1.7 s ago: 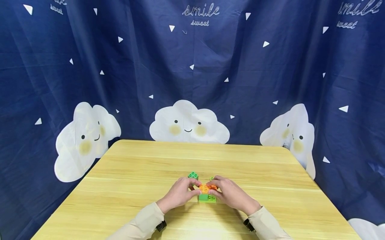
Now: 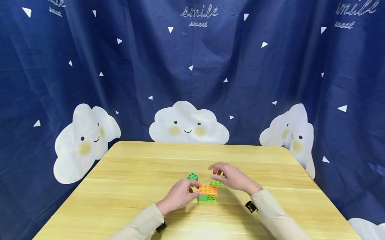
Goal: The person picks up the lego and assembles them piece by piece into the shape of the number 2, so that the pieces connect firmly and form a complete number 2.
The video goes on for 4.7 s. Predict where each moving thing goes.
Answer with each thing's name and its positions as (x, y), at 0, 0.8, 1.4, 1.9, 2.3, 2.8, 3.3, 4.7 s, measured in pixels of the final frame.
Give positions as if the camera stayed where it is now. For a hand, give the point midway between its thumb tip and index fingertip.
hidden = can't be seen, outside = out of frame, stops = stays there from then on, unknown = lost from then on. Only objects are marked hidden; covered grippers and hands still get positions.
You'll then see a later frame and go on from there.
green square lego brick: (192, 177) (192, 177) (192, 177) (193, 177) (194, 175) (198, 173) (203, 172) (210, 178)
right hand: (208, 175) (201, 170) (194, 177) (192, 178) (193, 177) (196, 173) (201, 171) (209, 178)

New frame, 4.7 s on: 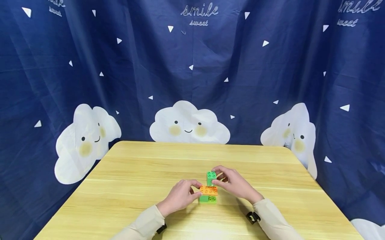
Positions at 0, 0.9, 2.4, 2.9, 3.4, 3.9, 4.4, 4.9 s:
green square lego brick: (211, 178) (216, 179) (214, 185) (214, 185) (214, 185) (213, 185) stops
left hand: (202, 192) (202, 192) (202, 192) (202, 192) (202, 192) (202, 192) (204, 185) (206, 181)
right hand: (210, 178) (216, 180) (212, 186) (213, 188) (214, 189) (215, 185) stops

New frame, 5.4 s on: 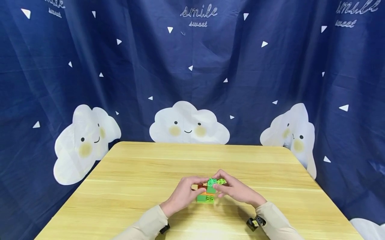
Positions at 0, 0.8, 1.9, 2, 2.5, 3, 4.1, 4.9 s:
left hand: (207, 186) (208, 186) (208, 186) (209, 186) (209, 187) (208, 187) (201, 194) (201, 194)

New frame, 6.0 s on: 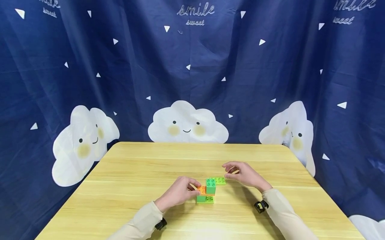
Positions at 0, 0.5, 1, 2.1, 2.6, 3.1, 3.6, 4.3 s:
lime green flat lego plate: (219, 181) (219, 181) (219, 181) (216, 177) (217, 172) (215, 170) (211, 171) (206, 179)
left hand: (201, 193) (201, 193) (201, 193) (199, 179) (196, 173) (197, 173) (198, 173) (200, 179)
right hand: (223, 173) (220, 177) (219, 182) (220, 179) (221, 175) (219, 173) (215, 174) (209, 182)

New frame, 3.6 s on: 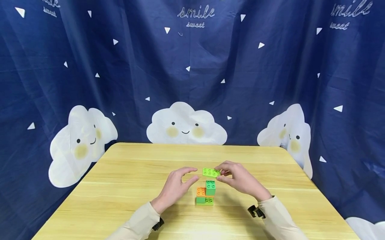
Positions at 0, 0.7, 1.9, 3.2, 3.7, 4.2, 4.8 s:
lime green flat lego plate: (211, 172) (206, 180) stops
left hand: (197, 174) (199, 181) (200, 183) stops
right hand: (214, 175) (209, 183) (208, 186) (212, 184) (213, 185) stops

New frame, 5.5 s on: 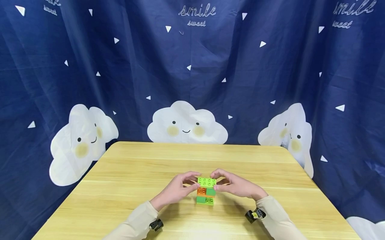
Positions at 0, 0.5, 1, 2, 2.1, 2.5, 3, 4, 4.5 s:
left hand: (200, 181) (199, 182) (199, 184) (198, 181) (198, 182) (198, 183) (196, 184) (196, 186) (195, 189)

